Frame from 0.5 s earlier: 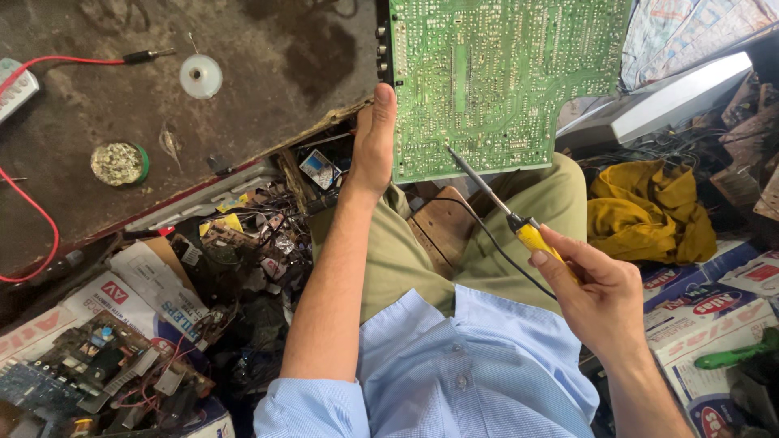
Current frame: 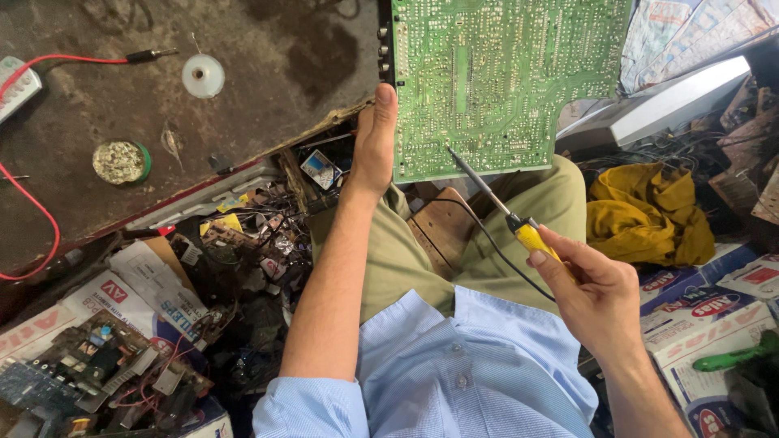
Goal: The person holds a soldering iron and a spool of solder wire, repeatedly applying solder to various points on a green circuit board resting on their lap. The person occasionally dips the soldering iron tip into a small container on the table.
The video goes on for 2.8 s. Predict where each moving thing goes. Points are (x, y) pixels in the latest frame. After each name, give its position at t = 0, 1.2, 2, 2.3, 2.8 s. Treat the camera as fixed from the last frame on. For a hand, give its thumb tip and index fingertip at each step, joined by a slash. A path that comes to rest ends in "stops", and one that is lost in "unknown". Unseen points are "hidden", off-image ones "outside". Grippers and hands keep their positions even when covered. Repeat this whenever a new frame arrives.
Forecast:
left hand: (380, 88)/(419, 99) (381, 92)/(387, 130) (380, 90)/(394, 126) (380, 92)/(418, 102) (382, 91)/(419, 91)

